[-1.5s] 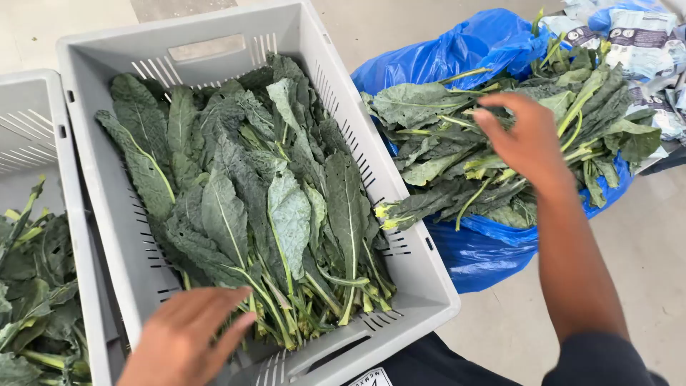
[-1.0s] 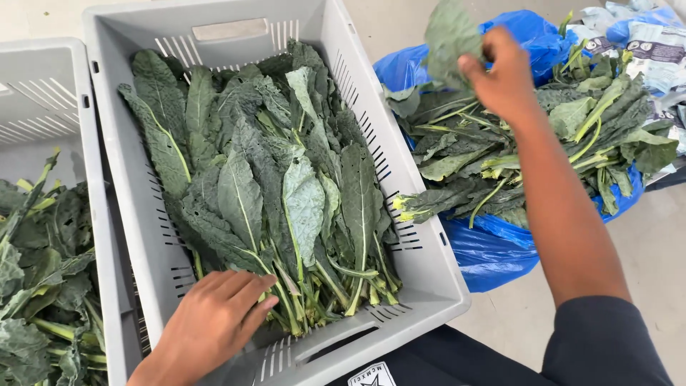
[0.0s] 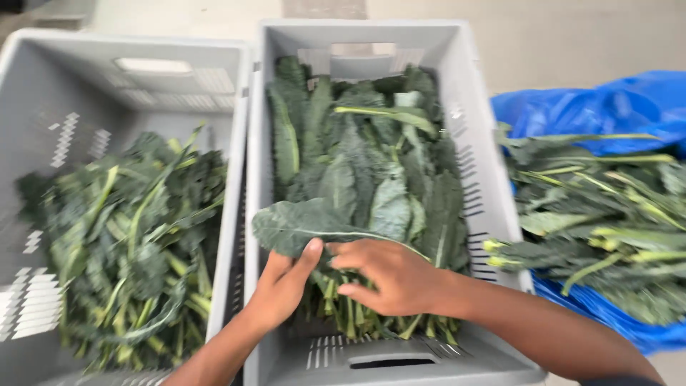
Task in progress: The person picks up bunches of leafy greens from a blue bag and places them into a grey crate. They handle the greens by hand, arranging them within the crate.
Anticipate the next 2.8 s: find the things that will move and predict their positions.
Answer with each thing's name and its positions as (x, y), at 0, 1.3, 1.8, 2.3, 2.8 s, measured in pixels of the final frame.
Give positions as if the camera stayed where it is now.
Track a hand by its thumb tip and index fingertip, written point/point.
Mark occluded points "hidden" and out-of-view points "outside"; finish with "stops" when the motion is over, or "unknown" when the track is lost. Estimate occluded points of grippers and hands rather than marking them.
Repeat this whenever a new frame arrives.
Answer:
broad blue-green kale leaf: (309, 226) (365, 190) stops
small kale leaf: hidden (314, 263) (327, 245) (338, 223) (106, 185)
left hand: (316, 244)/(324, 232) (322, 222)/(314, 242) (345, 244)/(314, 245) (337, 236)/(318, 227) (90, 197)/outside
right hand: (345, 287)/(341, 260) (387, 198)/(410, 158) (350, 269)/(354, 262) (366, 232)/(369, 234) (398, 214)/(396, 212)

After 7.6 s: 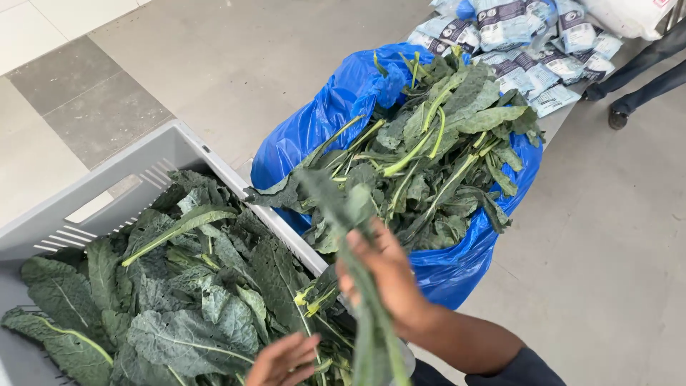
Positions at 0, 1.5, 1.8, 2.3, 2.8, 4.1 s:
long pale kale leaf: (362, 273) (402, 200) (375, 202) (371, 211) (403, 219) (400, 242)
left hand: (295, 375)/(299, 339) (392, 249)/(386, 225) (407, 252)/(399, 242) (391, 257)/(376, 223) (389, 246)/(396, 240) (389, 278)/(391, 258)
right hand: (358, 236)/(347, 227) (423, 144)/(428, 137) (380, 172)/(387, 164) (397, 183)/(381, 180) (413, 201)/(409, 188) (407, 241)/(407, 214)

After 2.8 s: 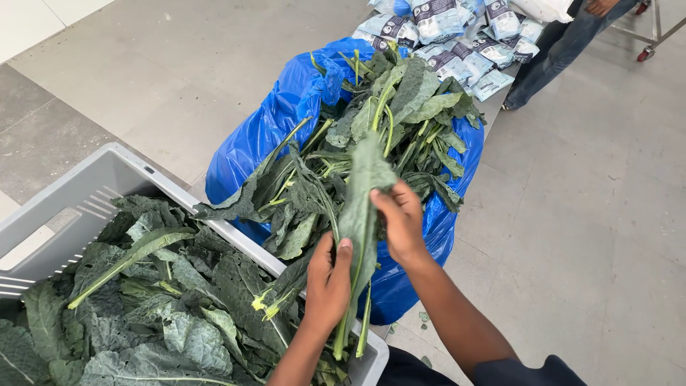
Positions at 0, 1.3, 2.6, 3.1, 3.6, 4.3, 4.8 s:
long pale kale leaf: (361, 214) (355, 237) (280, 310) (236, 321) (250, 319) (173, 374) (118, 359)
left hand: (349, 243)/(356, 237) (346, 275)/(350, 255) (265, 352)/(265, 348) (263, 343)/(243, 331) (233, 345)/(218, 323) (116, 361)/(48, 348) (191, 347)/(167, 324)
right hand: (369, 197)/(364, 184) (361, 236)/(358, 209) (294, 283)/(287, 272) (288, 338)/(267, 317) (297, 328)/(300, 316) (294, 368)/(294, 359) (323, 220)/(332, 195)

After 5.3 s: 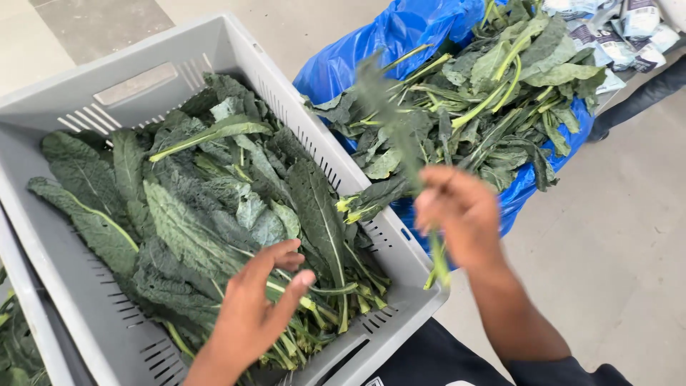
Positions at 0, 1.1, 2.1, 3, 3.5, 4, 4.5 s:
narrow dark kale leaf: (399, 139) (310, 254) (344, 262) (318, 259) (209, 229) stops
large kale leaf with holes: hidden hidden (400, 192) (400, 192) (400, 192) (408, 154) (502, 46)
left hand: (309, 277)/(297, 246) (307, 282)/(305, 270) (329, 305)/(330, 281) (298, 262)/(283, 269) (201, 234)/(157, 221) (268, 260)/(258, 248) (273, 272)/(267, 257)
right hand: (423, 199)/(418, 179) (352, 260)/(344, 254) (369, 270)/(378, 241) (354, 308)/(340, 263) (420, 206)/(429, 191) (418, 165)/(424, 152) (516, 57)/(522, 70)

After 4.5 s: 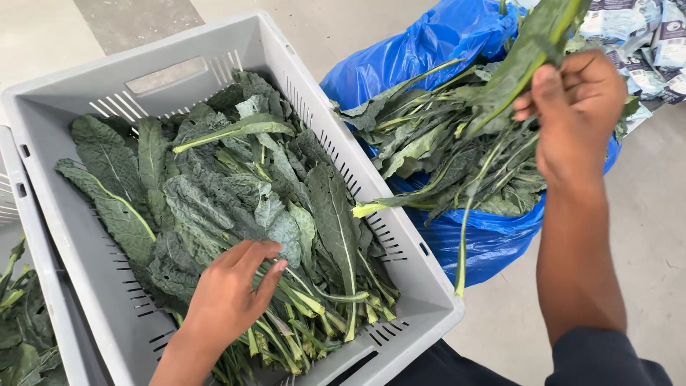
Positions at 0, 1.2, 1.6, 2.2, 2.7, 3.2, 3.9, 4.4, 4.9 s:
large kale leaf with holes: (531, 59) hidden (321, 216) (227, 230) (232, 236) (226, 233) (239, 211) (270, 207) (265, 208)
small curled kale leaf: hidden (388, 229) (388, 229) (388, 229) (388, 229) (490, 297) (478, 191) stops
left hand: (281, 267)/(276, 250) (293, 274)/(287, 254) (213, 235)/(254, 221) (223, 235)/(224, 226) (228, 233)/(226, 223) (224, 240)/(222, 224) (241, 243)/(251, 226) (250, 251)/(244, 224) (247, 244)/(234, 236)

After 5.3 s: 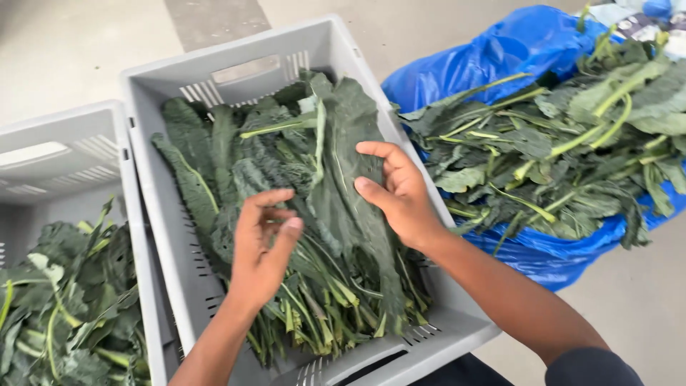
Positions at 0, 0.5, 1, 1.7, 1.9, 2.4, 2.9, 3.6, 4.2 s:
large kale leaf with holes: (354, 182) (339, 190) (329, 213) (304, 213) (306, 214) (295, 218) (300, 211) stops
wide green kale leaf: hidden hidden hidden (622, 84) (622, 84) (622, 84) (622, 84) (576, 99) (594, 82)
left hand: (292, 222)/(280, 196) (265, 203)/(273, 199) (284, 207)/(284, 209) (270, 218)/(250, 196) (251, 209)/(240, 200) (252, 204)/(228, 177) (223, 204)/(205, 193) (282, 212)/(275, 206) (287, 219)/(281, 212)
right hand: (358, 184)/(356, 154) (342, 214)/(342, 173) (344, 217)/(332, 178) (336, 197)/(337, 191) (343, 192)/(343, 185) (327, 235)/(325, 224) (471, 125)/(471, 127) (578, 113)/(586, 109) (585, 92)/(601, 100)

